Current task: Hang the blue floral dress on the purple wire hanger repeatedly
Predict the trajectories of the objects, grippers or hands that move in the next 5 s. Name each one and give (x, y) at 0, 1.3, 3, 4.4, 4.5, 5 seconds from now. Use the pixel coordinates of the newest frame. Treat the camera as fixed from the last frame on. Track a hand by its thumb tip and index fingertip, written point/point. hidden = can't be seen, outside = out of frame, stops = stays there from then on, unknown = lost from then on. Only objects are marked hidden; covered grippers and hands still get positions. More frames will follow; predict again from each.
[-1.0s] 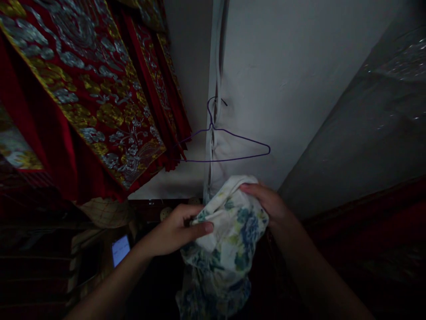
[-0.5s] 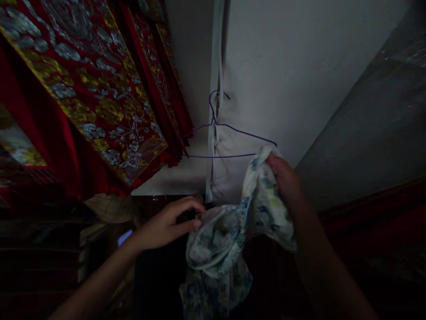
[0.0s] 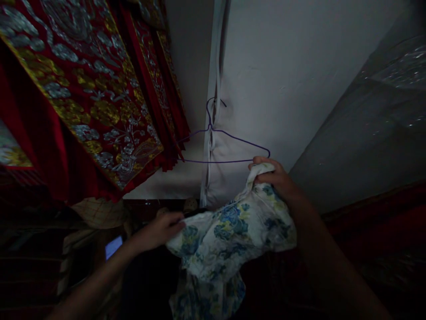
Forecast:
blue floral dress: (223, 244) (209, 232) (211, 214) (201, 248) (204, 243) (208, 222)
purple wire hanger: (214, 142) (217, 142) (210, 129) (197, 176) (214, 157) (218, 143)
left hand: (185, 225)/(182, 231) (167, 181)/(165, 182) (169, 142)/(169, 138) (206, 182)/(206, 163) unknown
right hand: (253, 177)/(261, 171) (231, 164)/(238, 174) (261, 152)/(242, 155) (265, 175)/(262, 182) (279, 168)/(276, 174) (276, 154)/(270, 160)

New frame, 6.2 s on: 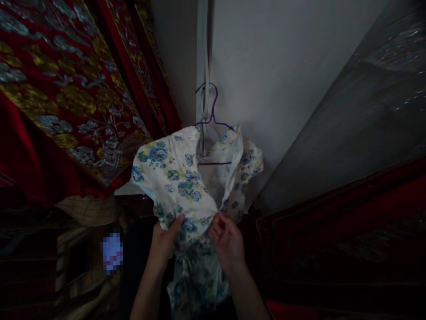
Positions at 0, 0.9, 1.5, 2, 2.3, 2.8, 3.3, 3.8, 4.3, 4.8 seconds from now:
blue floral dress: (196, 222) (207, 212) (209, 221) (199, 220) (206, 212) (201, 239) (206, 254) (206, 227) (201, 228) (201, 228)
left hand: (184, 216)/(177, 209) (214, 223)/(216, 232) (215, 154)/(219, 150) (125, 151)/(128, 153) (167, 195)/(167, 196) (167, 201)/(172, 204) (203, 196)/(202, 178) (185, 207)/(184, 210) (168, 202)/(169, 205) (170, 146)/(183, 136)
right hand: (219, 212)/(218, 225) (220, 161)/(217, 170) (222, 148)/(219, 162) (208, 196)/(208, 208) (200, 214)/(199, 227) (204, 213)/(204, 221) (201, 204)/(197, 196) (226, 154)/(224, 146) (228, 157)/(232, 163) (229, 176)/(228, 173)

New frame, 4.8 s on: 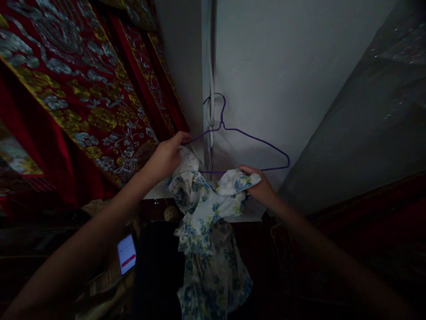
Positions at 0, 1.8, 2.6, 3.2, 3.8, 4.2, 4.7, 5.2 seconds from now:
blue floral dress: (210, 233) (223, 210) (197, 242) (201, 240) (208, 210) (212, 216) (198, 225) (201, 222)
purple wire hanger: (225, 144) (232, 113) (174, 182) (165, 179) (207, 124) (205, 138) stops
left hand: (179, 153)/(191, 144) (190, 143)/(199, 130) (175, 181)/(179, 187) (160, 177)/(164, 179) (191, 200)/(188, 189) (192, 178)/(193, 185) (184, 213)/(186, 225) (201, 223)/(199, 204)
right hand: (237, 181)/(235, 178) (291, 170)/(288, 180) (219, 205)/(209, 189) (251, 168)/(251, 179) (279, 136)/(271, 138) (280, 154)/(273, 154) unknown

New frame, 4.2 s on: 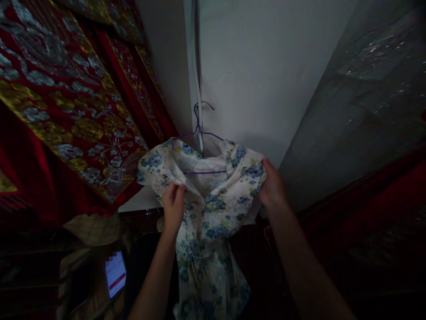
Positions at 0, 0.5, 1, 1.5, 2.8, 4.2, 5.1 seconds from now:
blue floral dress: (206, 222) (192, 232) (195, 229) (208, 225) (198, 225) (203, 241) (202, 235)
left hand: (185, 185)/(186, 192) (178, 221)/(179, 234) (195, 230)/(192, 211) (207, 227)/(211, 231) unknown

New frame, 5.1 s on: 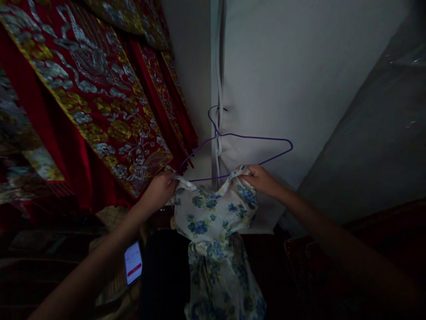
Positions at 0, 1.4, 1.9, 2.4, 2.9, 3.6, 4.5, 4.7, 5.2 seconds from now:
blue floral dress: (216, 240) (218, 239) (225, 222) (218, 219) (217, 240) (210, 231) (219, 233) (217, 229) (216, 232)
purple wire hanger: (223, 151) (222, 151) (217, 138) (209, 137) (169, 150) (230, 155) (226, 150) stops
left hand: (176, 180)/(178, 186) (188, 158)/(197, 148) (182, 150)/(183, 146) (178, 145)/(181, 148) (183, 140)/(187, 144) unknown
right hand: (236, 176)/(240, 181) (249, 172)/(245, 159) unknown

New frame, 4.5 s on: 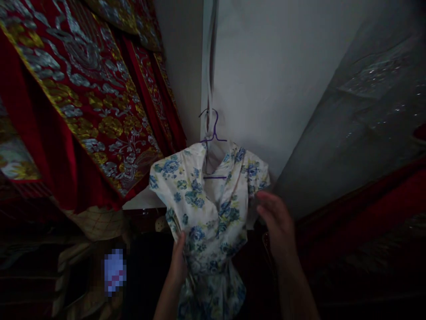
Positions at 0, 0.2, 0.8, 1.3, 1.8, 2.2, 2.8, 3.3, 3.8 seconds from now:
blue floral dress: (208, 227) (206, 223) (205, 226) (218, 222) (216, 225) (214, 223) (210, 241) (213, 270) (213, 257)
left hand: (183, 226)/(189, 221) (199, 235)/(191, 223) (190, 230)/(176, 221) (215, 223)/(218, 227) (220, 207)/(221, 196) (207, 152)/(207, 156) (176, 205)/(175, 206) (227, 229)/(232, 229) (208, 237)/(202, 251)
right hand: (255, 204)/(255, 195) (227, 215)/(223, 225) (215, 215)/(217, 230) (218, 201)/(215, 211) (233, 159)/(230, 169) (220, 170)/(218, 180) (216, 223)/(219, 235) (227, 210)/(211, 217) (226, 256)/(216, 240)

